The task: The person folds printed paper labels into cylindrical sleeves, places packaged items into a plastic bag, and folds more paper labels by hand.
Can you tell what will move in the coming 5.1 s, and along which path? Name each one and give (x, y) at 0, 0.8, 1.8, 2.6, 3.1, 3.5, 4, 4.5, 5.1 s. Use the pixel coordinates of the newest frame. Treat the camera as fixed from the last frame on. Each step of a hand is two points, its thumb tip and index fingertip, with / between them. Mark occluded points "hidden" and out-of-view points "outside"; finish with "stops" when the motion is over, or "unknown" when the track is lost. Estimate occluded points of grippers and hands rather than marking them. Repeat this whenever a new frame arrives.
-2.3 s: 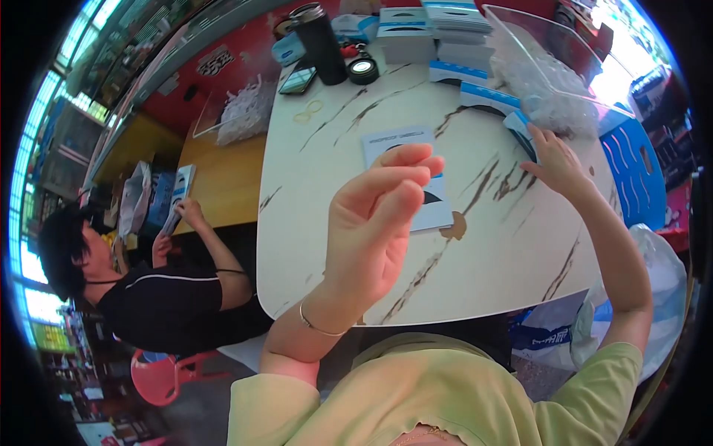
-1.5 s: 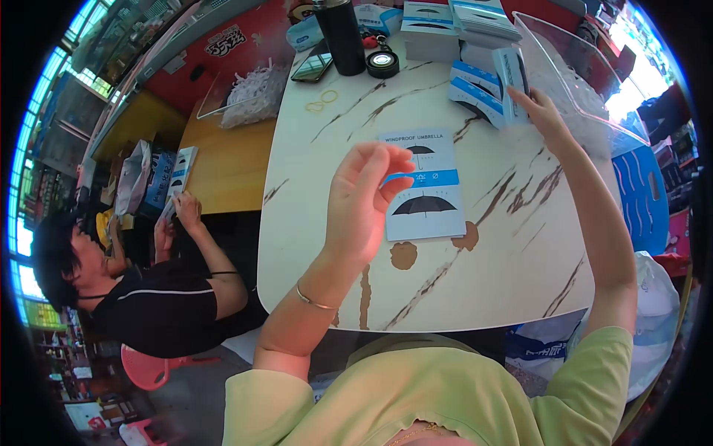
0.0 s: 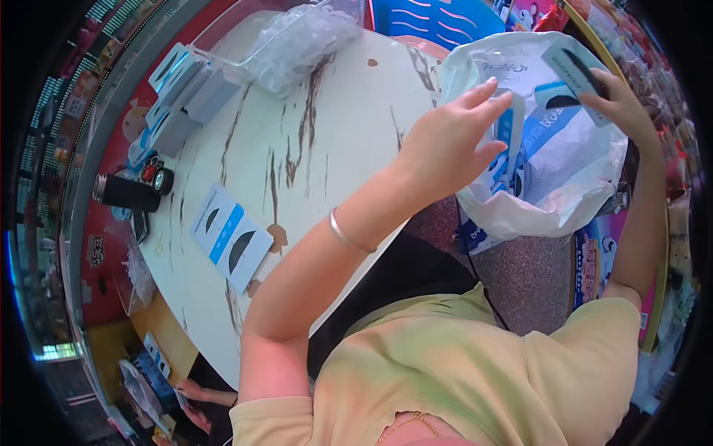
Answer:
printed umbrella paper label: (231, 237) (231, 237) (216, 231) (169, 225) (229, 211) (191, 215) (189, 221) (193, 224) (195, 223)
left hand: (495, 138)/(503, 106) outside (126, 371)/(138, 364) (162, 277)/(182, 250) (198, 267)/(206, 270) (197, 260)/(203, 263) (191, 262)/(176, 242) unknown
right hand: (583, 96)/(580, 77) (302, 169)/(247, 152) (248, 270)/(221, 260) (173, 199)/(172, 194) (196, 163)/(188, 159) (200, 250)/(185, 249) (214, 266)/(207, 268) (221, 269)/(213, 267) (222, 269)/(213, 266)

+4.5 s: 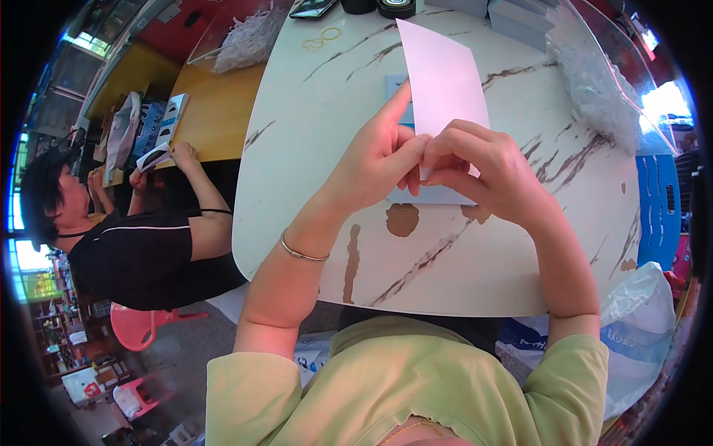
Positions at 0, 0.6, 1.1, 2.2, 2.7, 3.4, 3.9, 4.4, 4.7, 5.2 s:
printed umbrella paper label: (446, 91) (440, 93) (435, 79) (464, 102) (486, 105) (513, 159) (508, 155) (505, 184) (490, 169) (492, 159)
right hand: (440, 180)/(442, 171) (441, 181)/(444, 170) (581, 61)/(573, 62) unknown

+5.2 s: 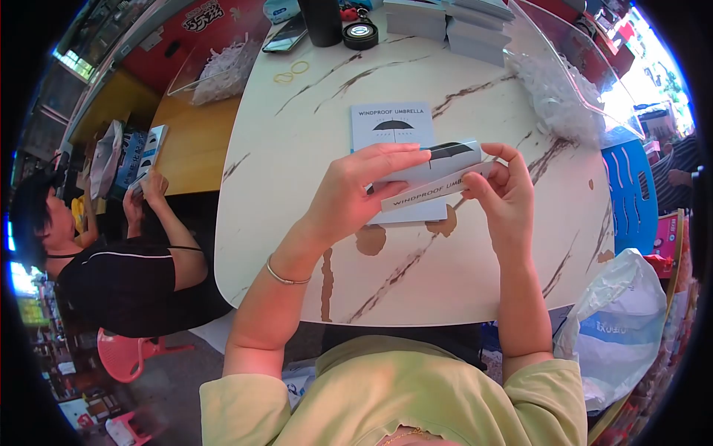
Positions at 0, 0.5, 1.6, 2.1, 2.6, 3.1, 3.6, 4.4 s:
printed umbrella paper label: (432, 173) (434, 175) (447, 162) stops
left hand: (402, 186)/(425, 156) (409, 189)/(409, 134) (407, 188)/(414, 157) (408, 185)/(416, 159) (407, 183)/(417, 159) (409, 187)/(417, 161) (407, 185)/(415, 166) (404, 176)/(415, 160)
right hand: (465, 176)/(480, 150) (469, 171)/(470, 157) (478, 165)/(483, 154) stops

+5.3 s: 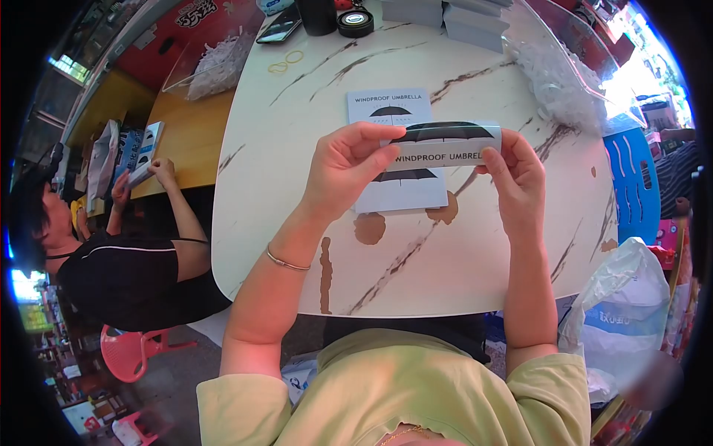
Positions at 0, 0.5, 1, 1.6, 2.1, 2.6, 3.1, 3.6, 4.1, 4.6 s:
printed umbrella paper label: (442, 145) (441, 148) (444, 149) (443, 149) (449, 154) (449, 154) (448, 148) (505, 65) stops
printed umbrella paper label: (390, 120) (390, 120) (390, 120) (390, 120) (390, 120) (390, 120) (390, 120) (390, 120) (398, 133) (395, 137)
right hand: (487, 149)/(483, 135) (484, 148)/(480, 135) (485, 147)/(482, 141) (482, 149)/(483, 146) (458, 159)/(500, 119) (456, 160)/(500, 117) (497, 142)/(497, 121) (506, 141)/(529, 113) (493, 143)/(503, 122) (486, 146)/(493, 126)

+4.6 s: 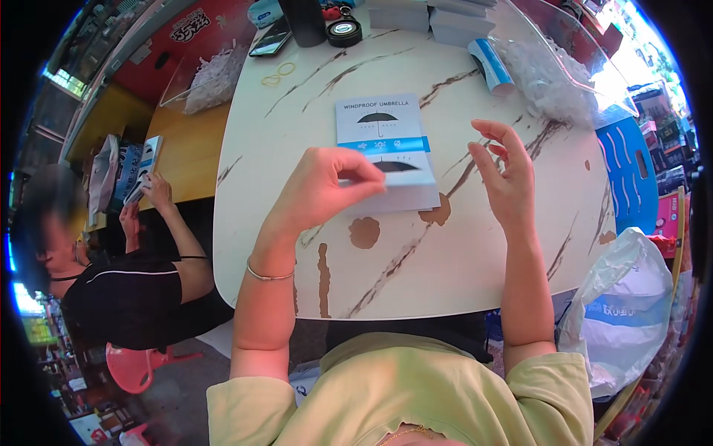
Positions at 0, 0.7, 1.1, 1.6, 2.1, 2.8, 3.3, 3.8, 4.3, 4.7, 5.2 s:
printed umbrella paper label: (382, 144) (404, 106) (406, 108) (419, 112) (408, 128) (409, 129) (407, 127) (404, 135) (356, 99) (382, 105) (412, 119)
thin adhesive backing strip: hidden hidden hidden hidden hidden hidden hidden (436, 186) (517, 123) (583, 45) hidden
left hand: (375, 184)/(374, 181) (300, 114)/(322, 103) (399, 160)/(412, 152) (395, 166)/(411, 161) (398, 168)/(411, 146) (398, 168)/(413, 150) (396, 168)/(413, 151) (378, 163)/(396, 146) (333, 135)/(343, 115) (347, 142)/(359, 120) (359, 153)/(380, 124)
right hand: (473, 146)/(479, 127) (481, 145)/(502, 108) (440, 171)/(469, 117) (418, 200)/(420, 194) (416, 209)/(420, 205) (415, 209)/(419, 204) (412, 208)/(418, 205) (452, 177)/(456, 176) (544, 125)/(544, 121) (596, 33)/(598, 30) (493, 140)/(462, 114)

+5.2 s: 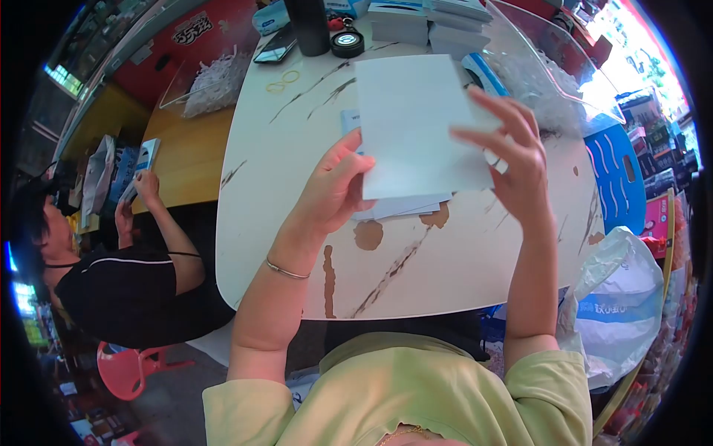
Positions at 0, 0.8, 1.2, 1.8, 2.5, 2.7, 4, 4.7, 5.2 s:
printed umbrella paper label: (421, 127) (412, 182) (404, 170) (419, 173) (433, 147) stops
left hand: (371, 157)/(390, 131) (386, 177)/(398, 144) (381, 183)/(407, 143) (390, 186)/(419, 158) (403, 173)/(398, 132) (402, 174)/(402, 135) (402, 171)/(402, 141) stops
right hand: (491, 147)/(466, 124) (450, 190)/(443, 176) (446, 177)/(442, 157) (440, 166)/(445, 144) (465, 147)/(471, 136) stops

